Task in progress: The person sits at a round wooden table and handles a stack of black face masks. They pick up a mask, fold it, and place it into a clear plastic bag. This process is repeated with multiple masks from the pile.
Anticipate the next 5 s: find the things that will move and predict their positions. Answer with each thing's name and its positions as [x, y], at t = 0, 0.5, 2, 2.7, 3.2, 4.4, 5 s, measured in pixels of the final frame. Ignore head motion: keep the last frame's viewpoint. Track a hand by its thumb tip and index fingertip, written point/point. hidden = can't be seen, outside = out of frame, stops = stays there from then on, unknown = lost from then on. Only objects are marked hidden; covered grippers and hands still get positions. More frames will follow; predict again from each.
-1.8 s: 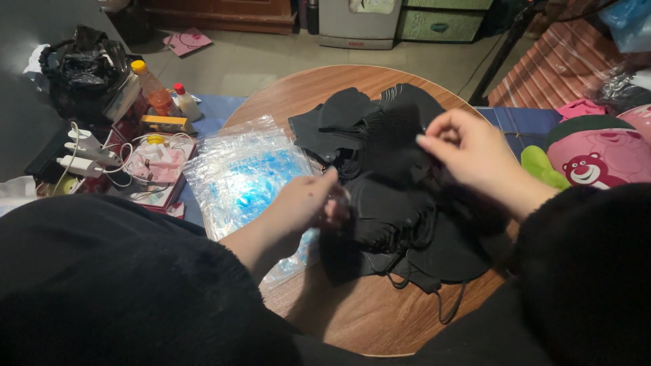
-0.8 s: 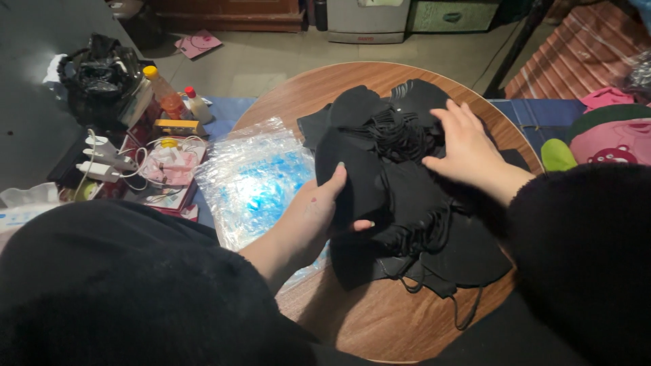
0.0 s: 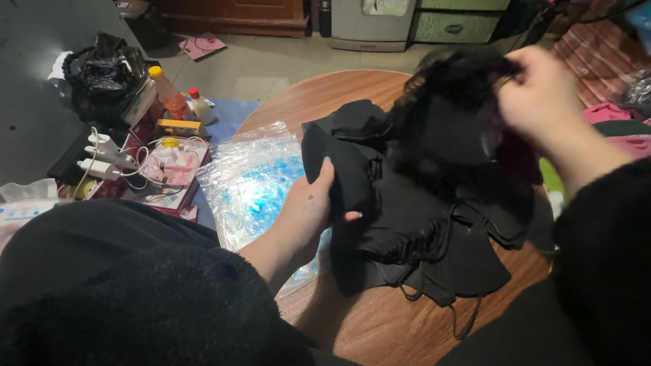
stack of black face masks: [339, 171] [334, 168] [322, 164] [332, 168] [360, 179] [327, 163] [337, 170]
bunch of black face masks: [453, 112] [424, 131] [427, 141] stops
black face mask: hidden hidden [413, 171] [397, 143] [366, 179] hidden hidden
black face mask: hidden hidden hidden hidden hidden [399, 180] [410, 172]
left hand: [331, 155]/[356, 170] [326, 155]/[354, 170] [315, 150]/[340, 162] [341, 144]/[356, 168] [368, 158]/[377, 177] [326, 150]/[342, 172] [329, 156]/[341, 173]
right hand: [492, 71]/[496, 67] [471, 136]/[474, 133] [438, 167]/[449, 148] [416, 114]/[424, 99] [375, 149]/[372, 128] [399, 172]/[406, 164] [409, 186]/[436, 137]

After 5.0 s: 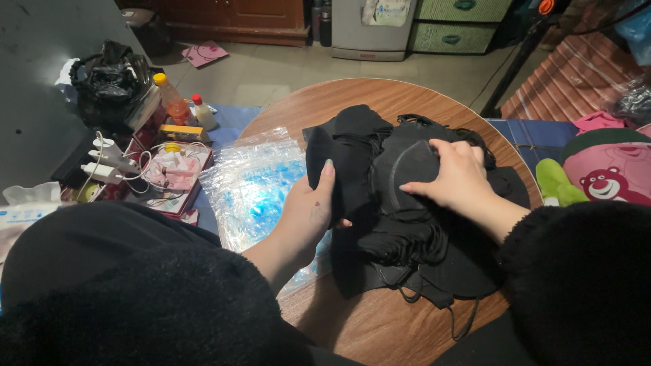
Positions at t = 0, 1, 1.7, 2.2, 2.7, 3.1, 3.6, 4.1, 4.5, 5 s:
stack of black face masks: [338, 173] [333, 163] [361, 184] [361, 193] [364, 200] [337, 178] [339, 182] [340, 181] [331, 178] [361, 188]
black face mask: [409, 177] [380, 162] [365, 184] hidden hidden hidden hidden hidden hidden hidden
black face mask: hidden hidden hidden hidden hidden [399, 185] [411, 179] [412, 170] [394, 158] [366, 188]
left hand: [331, 159]/[342, 176] [350, 150]/[363, 173] [365, 165]/[377, 189] [368, 179]/[370, 197] [368, 181]/[368, 205] [325, 153]/[341, 184] [328, 153]/[342, 183] [330, 153]/[340, 183] [335, 150]/[350, 180] [373, 159]/[377, 183]
right hand: [408, 190]/[434, 143] [393, 136]/[398, 119] [371, 156]/[370, 138] [356, 170]/[347, 130] [358, 184]/[344, 151] [397, 177]/[397, 157] [419, 186]/[434, 158] [433, 148]/[438, 132] [407, 131]/[413, 121] [375, 158]/[369, 139]

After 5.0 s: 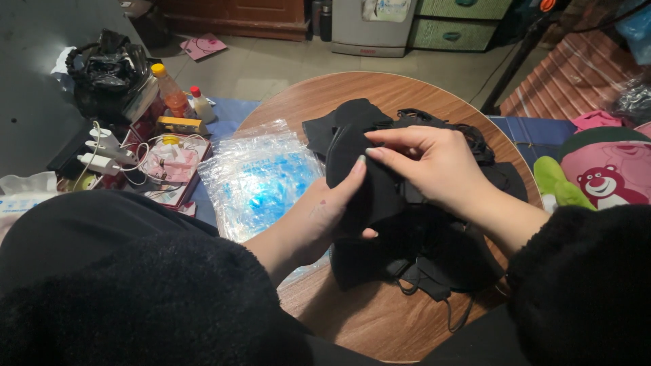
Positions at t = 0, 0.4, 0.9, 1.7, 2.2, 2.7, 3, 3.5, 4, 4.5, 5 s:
stack of black face masks: [361, 181] [363, 184] [364, 183] [358, 184] [334, 170] [336, 171] [336, 172] [334, 172] [345, 174] [364, 183] [363, 182]
black face mask: hidden hidden hidden hidden [401, 177] [405, 185] [411, 174] [421, 134] [377, 174] [368, 183] hidden
left hand: [374, 152]/[377, 177] [374, 163]/[378, 187] [355, 196]/[358, 183] [357, 167]/[360, 188] [324, 137]/[339, 175] [326, 141]/[339, 176] [329, 137]/[337, 175] [322, 135]/[337, 174] [352, 137]/[370, 174] [378, 153]/[383, 180] [370, 169]/[372, 188]
right hand: [375, 152]/[370, 132] [374, 155]/[366, 138] [350, 161]/[359, 140] [358, 179]/[363, 163] [410, 181]/[429, 147] [411, 183]/[423, 169] [421, 165]/[429, 148] [436, 107]/[446, 99] [379, 146]/[378, 122] [373, 152]/[368, 131] [364, 156]/[365, 119]

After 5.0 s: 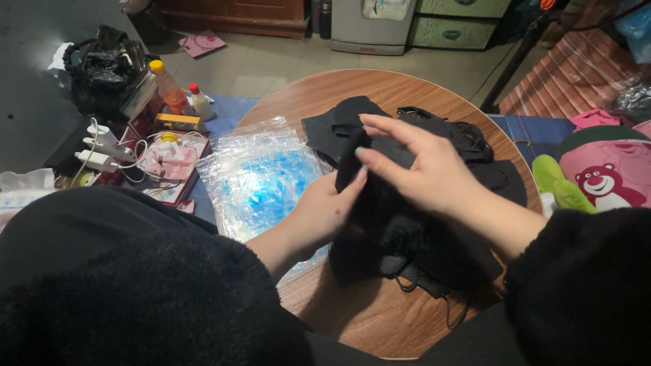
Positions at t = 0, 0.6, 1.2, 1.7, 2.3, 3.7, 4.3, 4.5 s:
stack of black face masks: [362, 180] [362, 173] [361, 174] [333, 162] [326, 163] [334, 166] [358, 180] [358, 180]
black face mask: hidden hidden hidden [395, 171] [391, 172] [369, 163] [362, 180] [361, 180]
left hand: [369, 167]/[372, 187] [360, 191]/[357, 183] [360, 191]/[358, 188] [324, 134]/[345, 173] [314, 124]/[333, 163] [341, 128]/[357, 170] [372, 151]/[371, 173] [372, 159]/[372, 184]
right hand: [363, 155]/[365, 117] [353, 163]/[355, 143] [353, 164]/[354, 146] [394, 169]/[408, 145] [386, 188]/[399, 147] [372, 140]/[374, 114] [365, 154]/[359, 134] [365, 157]/[359, 135]

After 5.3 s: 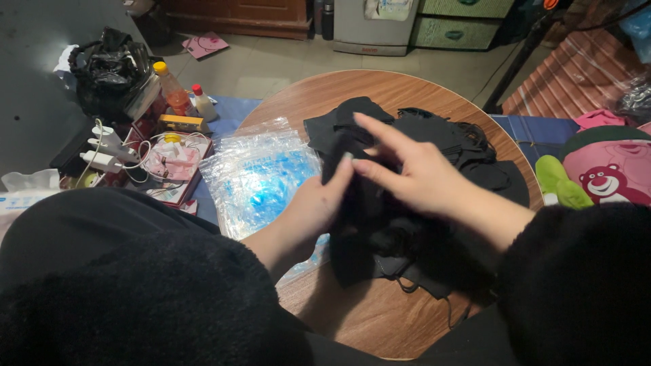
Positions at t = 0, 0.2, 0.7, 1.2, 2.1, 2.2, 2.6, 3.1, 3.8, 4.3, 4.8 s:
stack of black face masks: [356, 183] [324, 165] [324, 167] [326, 164] [358, 179] [358, 181] [359, 180] [358, 171] stops
black face mask: hidden hidden [393, 183] [393, 113] [363, 179] [363, 181] hidden hidden hidden hidden hidden
left hand: [353, 150]/[358, 189] [320, 134]/[328, 177] [320, 133]/[323, 174] [322, 131]/[332, 169] [377, 153]/[371, 173] [379, 156]/[373, 176] [372, 165]/[369, 186] [358, 192]/[358, 187] [362, 190]/[361, 188] stops
right hand: [361, 167]/[355, 120] [382, 170]/[380, 141] [394, 189]/[405, 157] [416, 108]/[420, 89] [375, 149]/[362, 133] [375, 150]/[362, 135] [373, 152]/[366, 140] [351, 164]/[357, 142] stops

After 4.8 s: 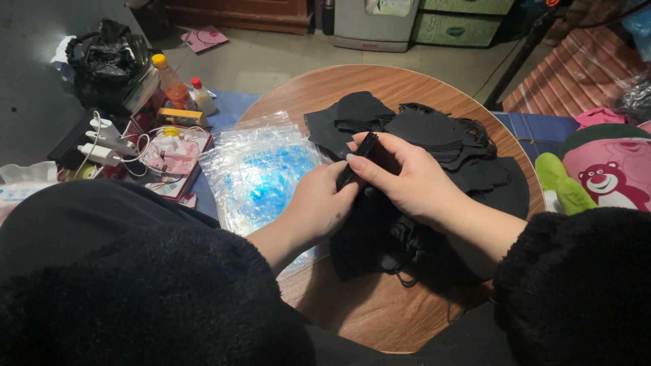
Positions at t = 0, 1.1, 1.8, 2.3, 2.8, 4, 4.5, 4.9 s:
stack of black face masks: [357, 165] [318, 139] [319, 140] [327, 161] [329, 153] [359, 172] [355, 180] [329, 145]
black face mask: hidden [373, 202] [375, 195] [365, 150] [374, 153] [363, 172] hidden hidden
left hand: [362, 181]/[357, 184] [304, 114]/[320, 142] [306, 113]/[322, 146] [331, 128]/[356, 162] [355, 134]/[362, 157] [376, 157]/[374, 179] [369, 167]/[365, 194] [315, 117]/[334, 157]
right hand: [352, 158]/[354, 135] [380, 216]/[379, 201] [386, 199]/[392, 201] [353, 178]/[351, 177] [396, 121]/[406, 101] [365, 140]/[365, 103] [350, 158]/[339, 128] [383, 158]/[380, 139]

